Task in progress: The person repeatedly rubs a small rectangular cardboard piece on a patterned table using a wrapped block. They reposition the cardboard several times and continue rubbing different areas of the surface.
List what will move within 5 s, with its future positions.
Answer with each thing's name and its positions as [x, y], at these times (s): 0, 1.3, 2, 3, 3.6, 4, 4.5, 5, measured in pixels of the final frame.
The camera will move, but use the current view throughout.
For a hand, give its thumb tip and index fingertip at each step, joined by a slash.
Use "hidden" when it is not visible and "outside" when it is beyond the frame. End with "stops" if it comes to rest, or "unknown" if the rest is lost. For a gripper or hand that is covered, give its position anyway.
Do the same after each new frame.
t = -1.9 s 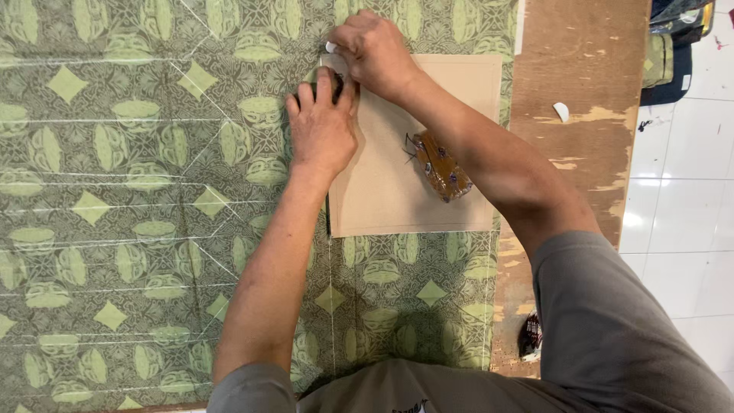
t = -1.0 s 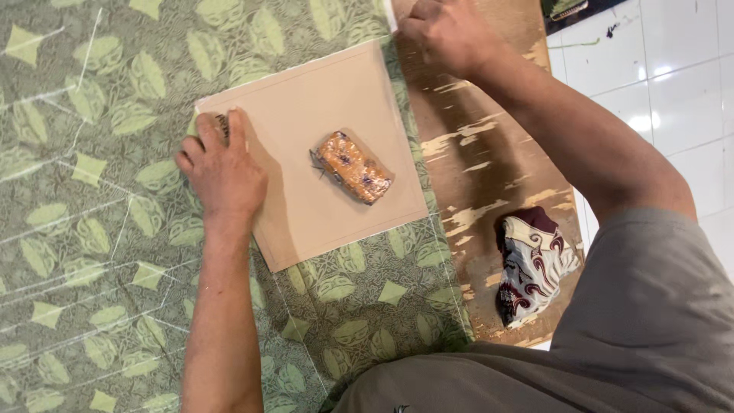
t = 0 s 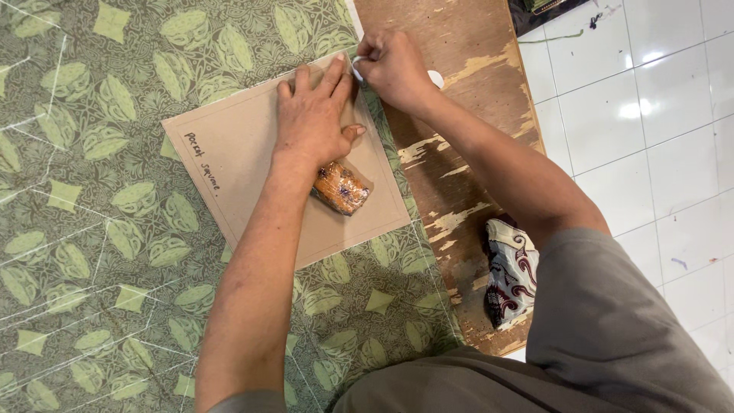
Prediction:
square cardboard template: [294, 165] [294, 165] [294, 165] [354, 237] [394, 267] [389, 291] [430, 286] [517, 283]
orange wrapped block: [338, 186] [338, 186] [338, 186] [408, 206] [634, 354] [705, 350] outside outside
white tailor's chalk: [358, 69] hidden [495, 251] hidden hidden hidden hidden hidden
left hand: [358, 132]/[347, 72] [386, 207]/[369, 131] [305, 232]/[260, 214] [360, 331]/[359, 324] [389, 347]/[388, 340] [386, 374]/[378, 366] [459, 364]/[430, 348] [544, 336]/[502, 325]
right hand: [359, 63]/[364, 57] [412, 189]/[407, 193] [496, 244]/[492, 239] [413, 228]/[412, 198] [643, 366]/[629, 333] [717, 358]/[696, 329] outside outside

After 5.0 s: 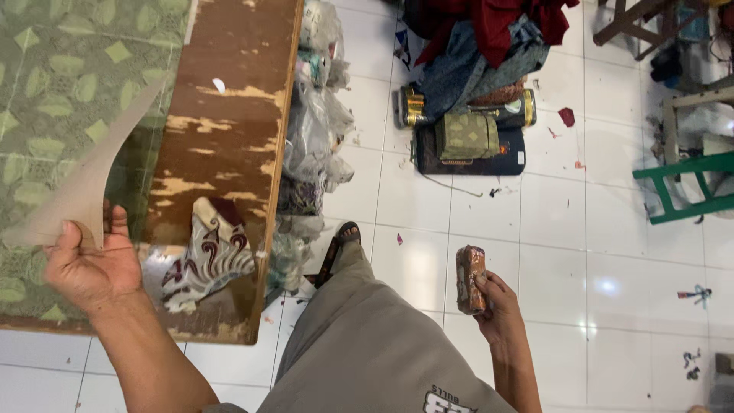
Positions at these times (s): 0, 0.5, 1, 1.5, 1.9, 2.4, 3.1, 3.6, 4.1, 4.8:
square cardboard template: [92, 184] outside [43, 46] [81, 102] [85, 115] [87, 113] [82, 53] outside outside outside
orange wrapped block: [471, 280] [482, 160] [461, 22] outside outside outside outside stops
left hand: [70, 225]/[53, 205] [135, 26]/[108, 15] [139, 75]/[119, 82] [146, 102]/[134, 110] [159, 118]/[148, 125] [160, 113]/[155, 125] [150, 62]/[141, 81] [151, 14]/[139, 38] [162, 35]/[138, 36] outside/[163, 8]
right hand: [481, 278]/[474, 272] [489, 149]/[484, 150] [464, 4]/[461, 6] outside outside outside outside outside outside outside

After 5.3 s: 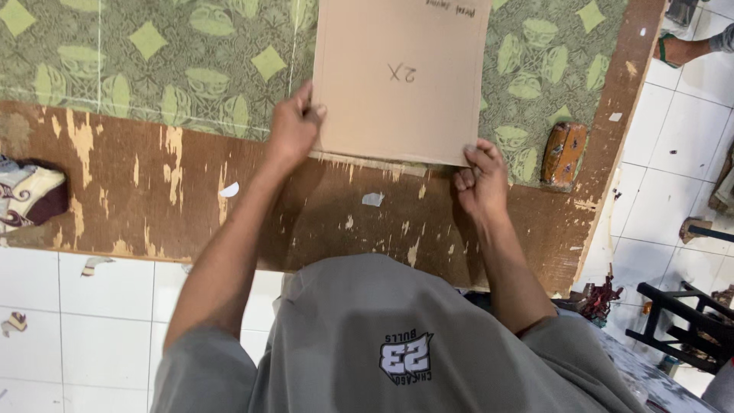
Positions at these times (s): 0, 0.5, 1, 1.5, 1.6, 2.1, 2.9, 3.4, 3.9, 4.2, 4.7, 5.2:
square cardboard template: [400, 73] [382, 66] [382, 64] [380, 64] [380, 64] [379, 64] [382, 65] [374, 70] stops
orange wrapped block: [564, 155] [564, 155] [564, 155] [564, 155] [564, 155] [564, 155] [564, 155] [562, 149] [389, 35] [362, 18] [358, 47] [358, 47]
left hand: [325, 103]/[316, 70] [292, 121]/[291, 90] [293, 123]/[293, 97] [291, 124]/[291, 98] [291, 124]/[290, 99] [287, 121]/[291, 99] [299, 124]/[310, 92] [298, 122]/[311, 93] [300, 124]/[312, 93] [298, 125]/[309, 93] [295, 119]/[304, 98] [291, 117]/[300, 96]
right hand: [470, 144]/[474, 142] [439, 149]/[447, 139] [439, 148]/[448, 135] [436, 149]/[453, 116] [436, 150]/[454, 116] [437, 149]/[456, 115] [442, 148]/[462, 118] [541, 164]/[580, 149] [388, 71]/[414, 32] [366, 58]/[400, 13] [364, 144]/[360, 126] [309, 143]/[305, 132]

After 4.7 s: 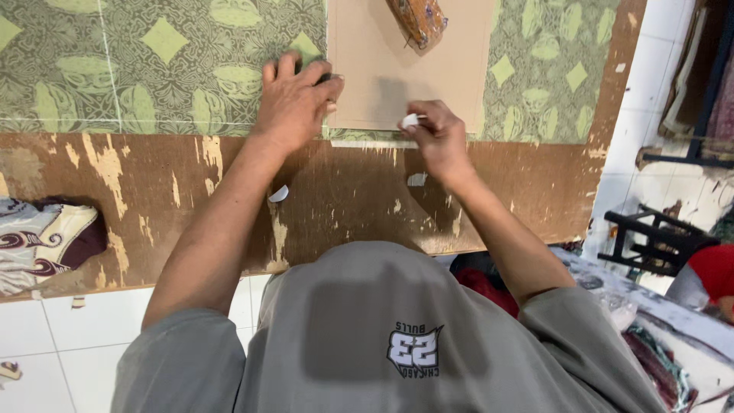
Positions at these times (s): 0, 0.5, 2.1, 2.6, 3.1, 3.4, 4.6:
white tailor's chalk: [409, 120] hidden hidden [354, 119] hidden hidden hidden
left hand: [334, 110]/[340, 86] [334, 109]/[339, 85] [335, 107]/[339, 84] [334, 105]/[338, 82] [334, 110]/[338, 83] [336, 111]/[338, 85] [396, 130]/[427, 112]
right hand: [411, 127]/[406, 109] [358, 134]/[356, 123] [394, 15]/[407, 18] [360, 124]/[356, 109] [341, 140]/[337, 124] [353, 143]/[348, 129] [508, 144]/[507, 138]

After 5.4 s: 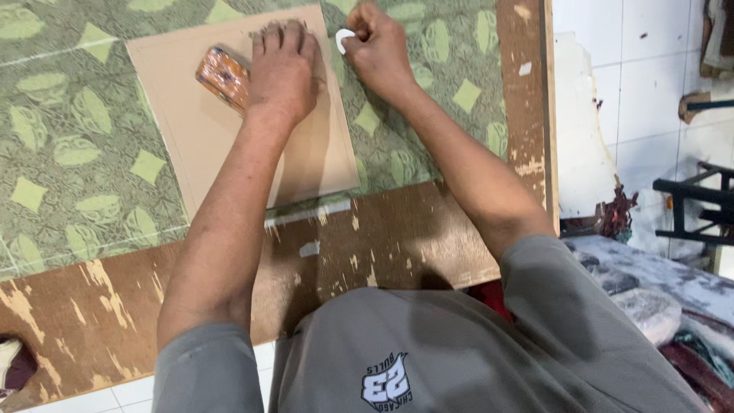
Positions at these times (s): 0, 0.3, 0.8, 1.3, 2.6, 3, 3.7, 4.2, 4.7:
white tailor's chalk: [344, 40] [333, 33] [327, 13] hidden [383, 113] [171, 27] hidden hidden hidden
left hand: [318, 85]/[310, 37] [322, 93]/[313, 35] [327, 117]/[314, 38] [330, 119]/[320, 56] [260, 146]/[256, 127] [196, 86]/[177, 58] [204, 89]/[191, 51] [199, 84]/[189, 50] [319, 74]/[312, 36]
right hand: [347, 41]/[353, 32] [336, 29]/[340, 24] [333, 13]/[335, 12] [374, 178]/[370, 182] [383, 117]/[383, 105] [181, 26]/[168, 20] [182, 49]/[166, 39] [303, 8]/[300, 16] [338, 10]/[341, 13]

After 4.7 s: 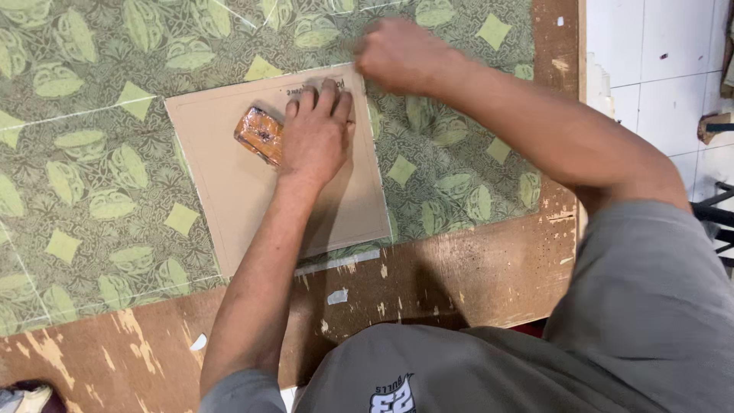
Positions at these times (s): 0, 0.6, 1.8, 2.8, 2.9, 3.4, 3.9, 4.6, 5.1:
square cardboard template: [284, 172] [284, 172] [326, 212] [443, 138] [451, 135] [451, 133] [452, 135] [459, 135] [458, 135]
orange wrapped block: [263, 134] [263, 134] [396, 294] [425, 313] stops
white tailor's chalk: hidden [385, 112] hidden [535, 179] [542, 177] [535, 171] [540, 173] hidden hidden
left hand: [351, 128]/[346, 92] [324, 149]/[316, 124] [292, 281]/[286, 286] [382, 191]/[378, 189] [391, 190]/[376, 179] [391, 205]/[385, 170] [389, 209]/[385, 176] [395, 213]/[387, 175] [397, 213]/[387, 175]
right hand: [372, 64]/[374, 66] [386, 110]/[383, 106] [399, 306]/[400, 265] [518, 177]/[529, 177] [523, 178]/[534, 173] [523, 179]/[535, 155] [524, 173]/[536, 148] [534, 167]/[542, 147] [537, 168]/[542, 149]

